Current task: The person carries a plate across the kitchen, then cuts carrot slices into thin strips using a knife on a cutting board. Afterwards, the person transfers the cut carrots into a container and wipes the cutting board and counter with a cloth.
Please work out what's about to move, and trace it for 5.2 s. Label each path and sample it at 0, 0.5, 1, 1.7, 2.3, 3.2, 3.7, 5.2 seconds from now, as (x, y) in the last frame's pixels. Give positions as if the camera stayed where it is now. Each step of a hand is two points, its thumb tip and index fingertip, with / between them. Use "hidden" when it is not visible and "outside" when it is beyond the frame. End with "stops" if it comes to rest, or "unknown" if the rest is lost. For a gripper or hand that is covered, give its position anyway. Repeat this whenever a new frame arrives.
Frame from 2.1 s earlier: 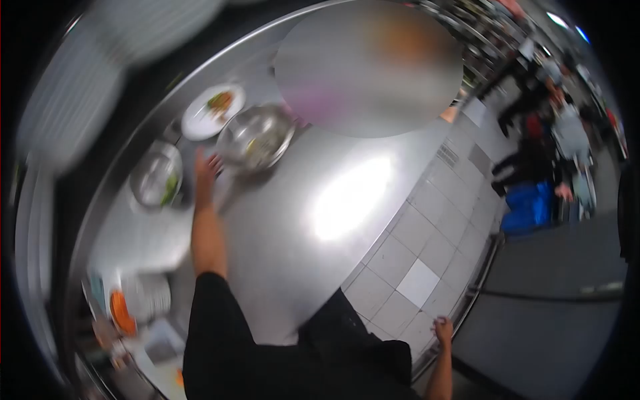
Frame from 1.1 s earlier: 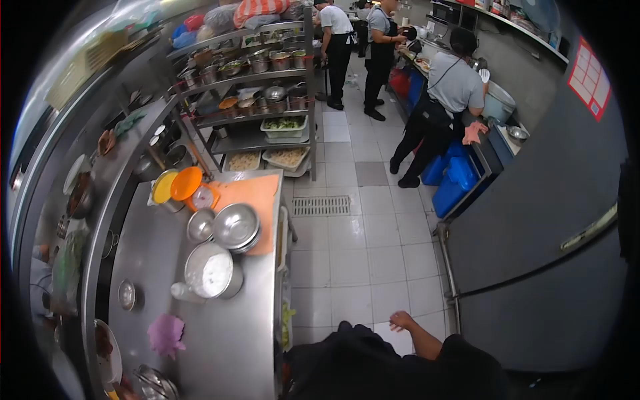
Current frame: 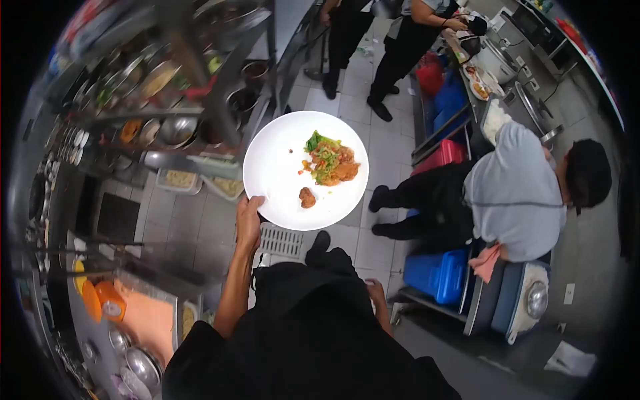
white plate with food: (306, 170) (344, 90) (368, 29) outside outside (443, 26) (448, 28) hidden
left hand: (261, 196)/(264, 188) (316, 92)/(315, 92) (353, 16)/(352, 18) outside outside (435, 25)/(434, 28) (441, 28)/(438, 30) (370, 60)/(368, 60)
right hand: (362, 281)/(365, 277) (411, 47)/(414, 43) outside outside outside outside/(461, 1) (468, 5)/(469, 6) (428, 3)/(431, 4)

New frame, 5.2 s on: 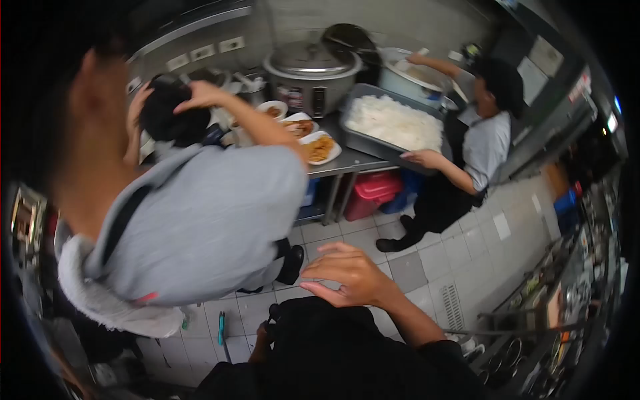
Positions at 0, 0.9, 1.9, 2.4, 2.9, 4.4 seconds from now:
left hand: (265, 322)/(261, 322) (401, 269)/(402, 262) (479, 215)/(477, 216) (502, 207)/(499, 208) (544, 202)/(543, 201) (584, 237)/(585, 239)
right hand: (310, 286)/(311, 275) (475, 265)/(475, 261) (494, 287)/(491, 291) (540, 241)/(538, 243) (537, 255)/(536, 257) (584, 250)/(585, 253)

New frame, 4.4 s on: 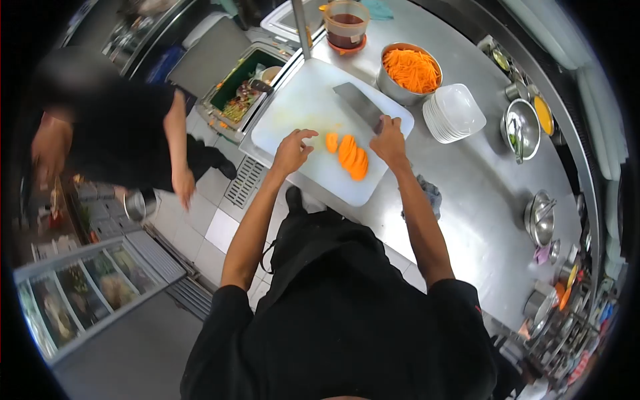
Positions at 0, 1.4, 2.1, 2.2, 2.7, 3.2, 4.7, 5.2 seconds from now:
steel cleaver knife: (362, 107) (341, 147) (342, 140) (342, 140) (344, 141) (343, 138) (335, 148) (345, 140)
left hand: (311, 145)/(314, 131) (340, 135)/(344, 133) (340, 135)/(344, 133) (339, 135)/(343, 134) (336, 136)/(337, 134) (335, 136)/(338, 133) (335, 133)/(337, 131) (339, 136)/(339, 135)
right hand: (378, 135)/(384, 122) (327, 175)/(333, 178) (327, 169)/(332, 172) (327, 169)/(332, 171) (327, 173)/(339, 166) (326, 165)/(339, 160) (324, 160)/(344, 149) (331, 168)/(343, 166)

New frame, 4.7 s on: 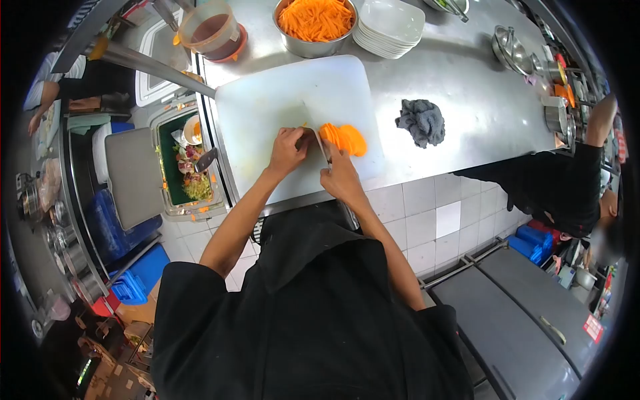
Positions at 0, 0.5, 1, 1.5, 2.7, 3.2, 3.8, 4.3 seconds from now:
steel cleaver knife: (323, 149) (325, 135) (330, 145) (322, 135) (399, 135) (393, 135) (376, 130) (375, 129)
left hand: (307, 135)/(309, 131) (314, 135)/(314, 134) (314, 134)/(316, 133) (315, 137)/(315, 135) (360, 161)/(372, 131) (353, 156)/(361, 131) (351, 161)/(355, 132) (362, 156)/(367, 134)
right hand: (325, 167)/(329, 142) (337, 169)/(343, 157) (346, 184)/(351, 175) (333, 167)/(339, 157) (405, 164)/(404, 164) (401, 163)/(402, 169) (386, 158)/(389, 151) (385, 159)/(389, 152)

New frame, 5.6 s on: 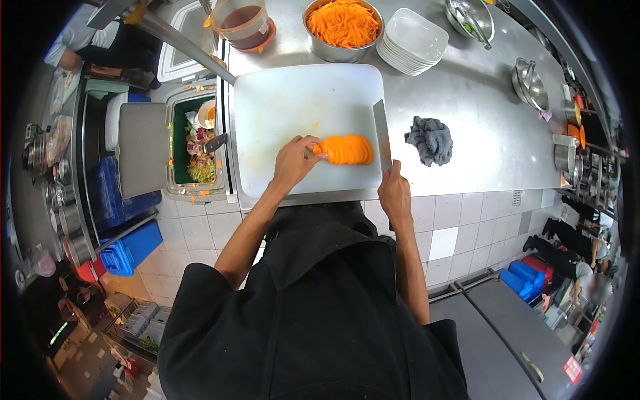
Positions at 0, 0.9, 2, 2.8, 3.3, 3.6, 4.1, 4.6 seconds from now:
steel cleaver knife: (383, 138) (381, 139) (381, 138) (379, 151) (377, 154) (376, 155) (371, 148) (369, 146)
carrot slices: (344, 150) (345, 150) (344, 150) (362, 155) stops
left hand: (325, 154)/(318, 142) (320, 153)/(321, 144) (320, 161)/(323, 140) (359, 147)/(365, 142) (358, 147)/(367, 142) (358, 148)/(366, 139) (356, 151)/(362, 140) (356, 148)/(360, 136)
right hand: (386, 170)/(391, 164) (385, 171)/(390, 164) (385, 170)/(391, 164) (386, 183)/(392, 175) (387, 195)/(390, 182) (384, 186)/(389, 181) (384, 191)/(386, 179) (383, 185)/(386, 174)

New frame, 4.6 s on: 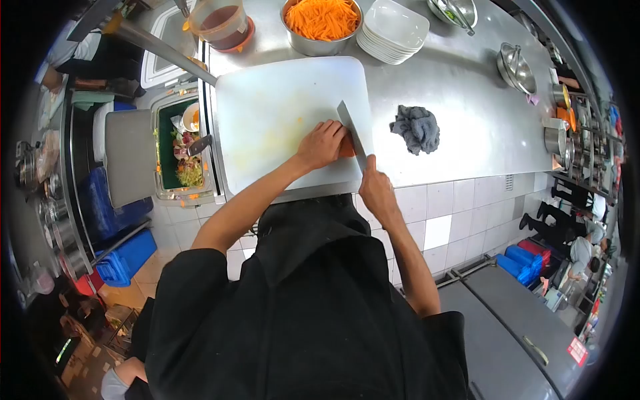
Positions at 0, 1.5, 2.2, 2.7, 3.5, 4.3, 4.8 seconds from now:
steel cleaver knife: (353, 138) (346, 139) (346, 147) (344, 144) (339, 141) (339, 144) (339, 148)
left hand: (341, 140)/(344, 128) (330, 143)/(337, 132) (330, 142)/(335, 128) (330, 144)/(333, 128) (329, 143)/(331, 130) (324, 144)/(329, 130) (322, 143)/(327, 130)
right hand: (370, 176)/(372, 165) (362, 179)/(363, 167) (362, 184)/(362, 170) (362, 180)/(362, 170) (356, 182)/(356, 169) stops

